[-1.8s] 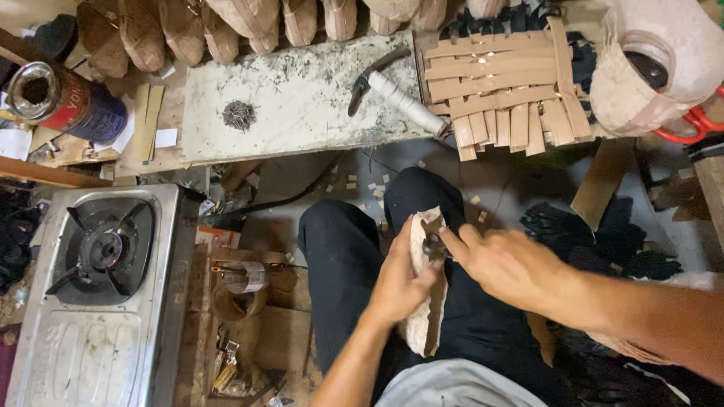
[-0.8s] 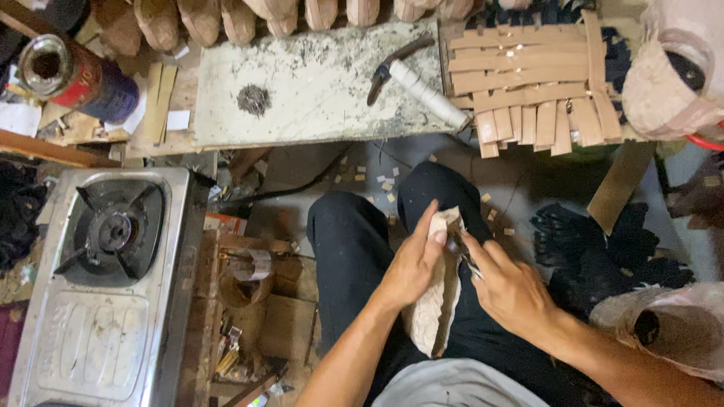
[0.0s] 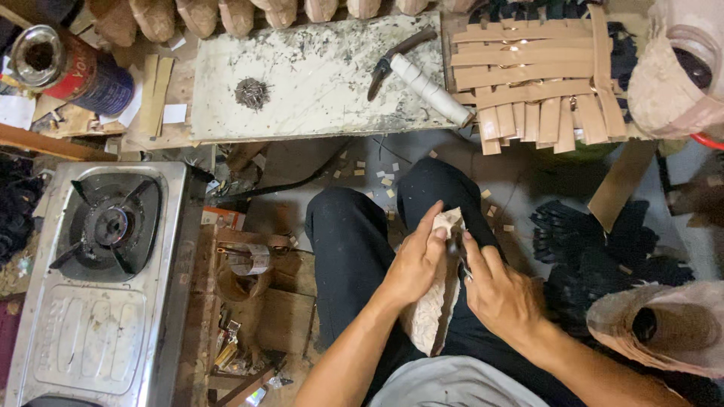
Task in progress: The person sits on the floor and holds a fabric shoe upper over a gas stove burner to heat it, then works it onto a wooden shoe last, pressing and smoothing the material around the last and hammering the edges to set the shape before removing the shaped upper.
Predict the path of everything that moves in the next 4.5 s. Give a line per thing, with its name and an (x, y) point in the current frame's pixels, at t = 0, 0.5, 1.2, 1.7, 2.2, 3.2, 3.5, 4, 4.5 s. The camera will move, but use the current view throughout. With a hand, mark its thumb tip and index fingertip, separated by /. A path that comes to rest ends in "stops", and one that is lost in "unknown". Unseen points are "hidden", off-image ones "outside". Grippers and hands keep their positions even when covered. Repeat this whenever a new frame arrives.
wooden shoe last with beige fabric upper: (436, 284) (443, 287) (443, 292) (432, 288) (450, 300) (419, 283) (409, 274) stops
lasting pliers with white-wrapped handles: (464, 259) (473, 256) (474, 261) (457, 259) (485, 278) (461, 307) stops
cobbler's hammer with white-wrapped handle: (419, 84) (419, 84) (419, 84) (419, 84) (419, 84) (419, 84) (419, 84) (469, 160) (434, 235)
left hand: (440, 231)/(439, 203) (446, 238)/(442, 209) (449, 244)/(445, 212) (435, 238)/(445, 214) (450, 269)/(454, 224) (399, 230)/(406, 210) (389, 221)/(389, 198) (393, 222)/(382, 193) (395, 223)/(380, 192)
right hand: (470, 276)/(468, 233) (485, 284)/(477, 234) (477, 284)/(473, 245) (463, 283)/(467, 240) (493, 299)/(481, 271) (464, 321)/(459, 277) (434, 166)/(439, 134) (436, 174)/(443, 151) (432, 252)/(431, 239)

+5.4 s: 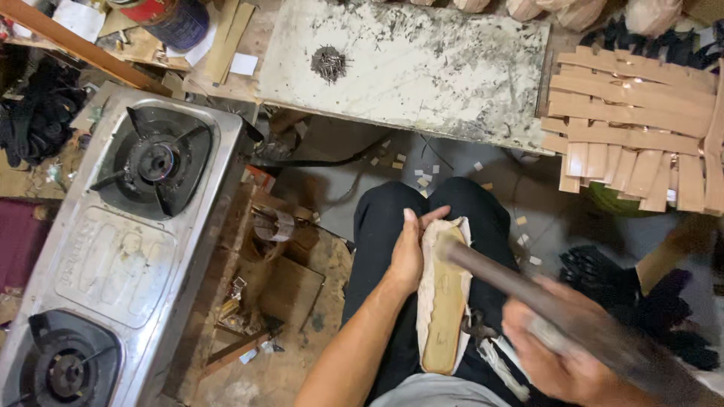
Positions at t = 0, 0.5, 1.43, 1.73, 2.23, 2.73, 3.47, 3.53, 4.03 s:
wooden shoe last with beige fabric upper: (445, 297) (445, 295) (433, 301) (420, 287) (126, 166) (81, 177) (472, 338) (477, 345) (484, 338)
lasting pliers with white-wrapped handles: (494, 352) (494, 352) (494, 352) hidden hidden hidden (516, 361) (519, 362) (518, 342)
cobbler's hammer with white-wrapped handle: (554, 328) (511, 312) (515, 127) stops
left hand: (406, 210)/(450, 210) (404, 211)/(449, 207) (435, 283)/(430, 246) (423, 266)/(410, 231) (168, 152)/(150, 127) (140, 158)/(130, 120) (481, 352)/(474, 293) (488, 361)/(482, 301) (494, 355)/(488, 298)
right hand: (493, 315)/(496, 288) (482, 306)/(483, 273) (484, 291)/(487, 262) (474, 323)/(486, 306) unknown

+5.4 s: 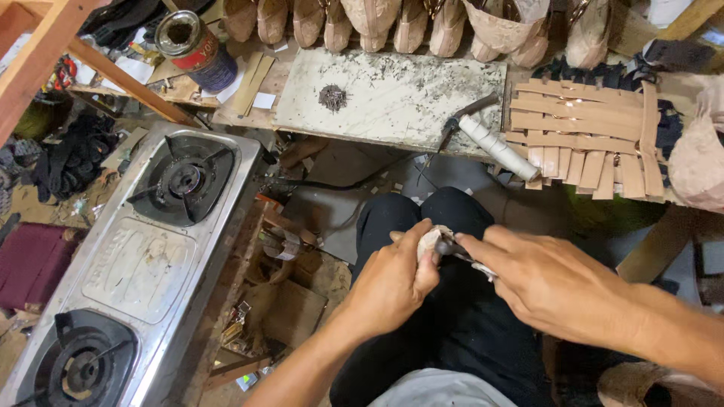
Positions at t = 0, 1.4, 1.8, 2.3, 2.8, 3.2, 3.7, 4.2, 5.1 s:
wooden shoe last with beige fabric upper: (429, 246) (420, 248) (428, 257) (423, 258) (420, 264) stops
lasting pliers with white-wrapped handles: (468, 258) (444, 274) (459, 280) (450, 299) (440, 305) (446, 312) (434, 312) (431, 310) (440, 314)
left hand: (431, 256)/(425, 221) (412, 246)/(412, 219) (424, 275)/(421, 230) (410, 275)/(410, 242) (404, 277)/(411, 246) (407, 287)/(409, 252) (399, 286)/(402, 258) (390, 286)/(393, 262) (397, 287)/(403, 258)
right hand: (501, 284)/(461, 237) (452, 288)/(440, 246) (479, 305)/(452, 255) (455, 321)/(439, 274) (449, 321)/(434, 274) (445, 328)/(435, 297) (439, 328)/(425, 284) (432, 326)/(419, 295) (441, 331)/(425, 298)

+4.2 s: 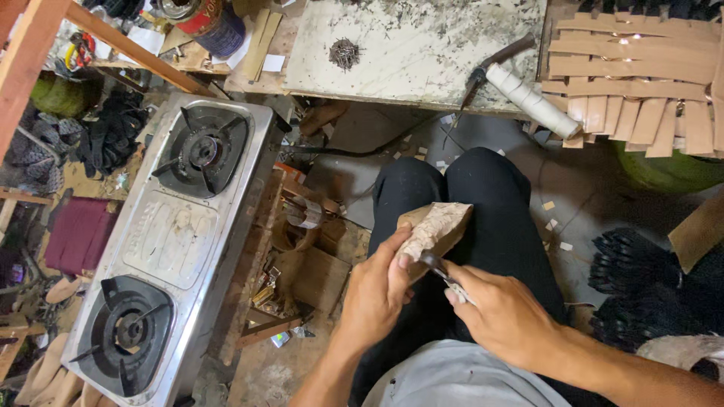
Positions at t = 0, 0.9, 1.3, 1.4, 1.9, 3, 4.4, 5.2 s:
wooden shoe last with beige fabric upper: (432, 235) (436, 237) (437, 234) (434, 233) (433, 237) (430, 238) (424, 233) (454, 241)
lasting pliers with white-wrapped handles: (450, 282) (460, 286) (459, 280) (458, 279) (453, 290) (446, 291) (437, 291) (464, 317)
left hand: (404, 256)/(409, 230) (412, 257)/(419, 226) (418, 268)/(423, 235) (416, 265)/(421, 234) (411, 269)/(415, 237) (405, 266)/(410, 241) (390, 252)/(398, 234) (458, 178)/(455, 174)
right hand: (451, 298)/(438, 265) (461, 303)/(445, 269) (471, 301)/(445, 259) (468, 299)/(442, 258) (464, 307)/(439, 266) (451, 308)/(436, 279) (428, 301)/(437, 296) (521, 113)/(530, 84)

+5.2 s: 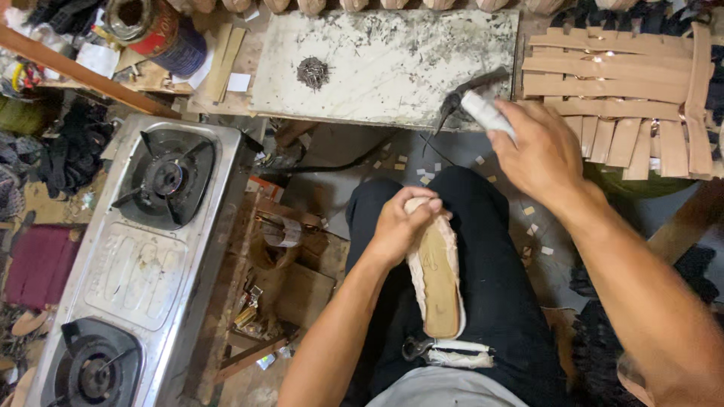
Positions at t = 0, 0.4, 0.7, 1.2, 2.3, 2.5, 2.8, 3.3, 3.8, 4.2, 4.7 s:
cobbler's hammer with white-wrapped handle: (493, 118) (490, 293) (485, 285) (544, 276) (474, 231) (574, 251) (555, 256) (482, 225) (554, 278) (595, 297) (500, 248)
left hand: (436, 204)/(434, 198) (447, 206)/(447, 202) (445, 206)/(444, 203) (427, 194)/(445, 204) (412, 184)/(447, 204) (412, 186)/(449, 208) (412, 186)/(448, 204) (416, 187)/(448, 207) (416, 187)/(450, 206) (407, 183)/(448, 201) (425, 195)/(449, 201)
right hand: (497, 138)/(504, 108) (493, 311)/(497, 293) (482, 306)/(488, 286) (514, 296)/(515, 295) (475, 259)/(485, 249) (505, 258)/(504, 245) (501, 263)/(502, 263) (486, 255)/(496, 230) (504, 280)/(513, 266) (504, 290)/(500, 263) (503, 272)/(510, 256)

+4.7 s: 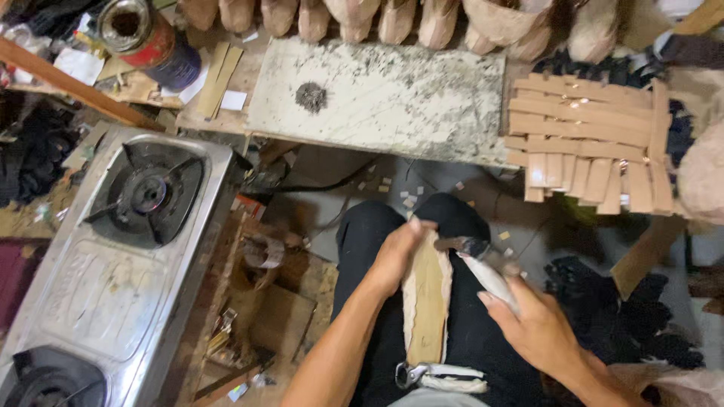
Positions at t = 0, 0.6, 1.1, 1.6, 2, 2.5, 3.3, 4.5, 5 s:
wooden shoe last with beige fabric upper: (427, 296) (437, 323) (423, 312) (402, 290) (435, 296) (436, 304) (442, 336) (413, 313) (402, 300)
lasting pliers with white-wrapped handles: (440, 376) (440, 376) (440, 376) (456, 377) (477, 386) outside outside (487, 384) (489, 381)
cobbler's hammer with white-wrapped handle: (486, 275) (493, 271) (487, 143) (492, 156) stops
left hand: (417, 222)/(438, 228) (443, 288)/(444, 274) (397, 270)/(414, 260) (365, 239)/(386, 234) (356, 219)/(402, 213) (379, 222)/(412, 210) (450, 358)/(439, 276) (421, 299)/(388, 244) (388, 270)/(375, 237)
right hand: (489, 298)/(494, 282) (505, 297)/(504, 256) (494, 175)/(492, 148) (469, 382)/(460, 360) (489, 348)/(465, 312) (445, 369)/(466, 317) (444, 333)/(444, 271) (491, 402)/(484, 352) (483, 398)/(479, 360)

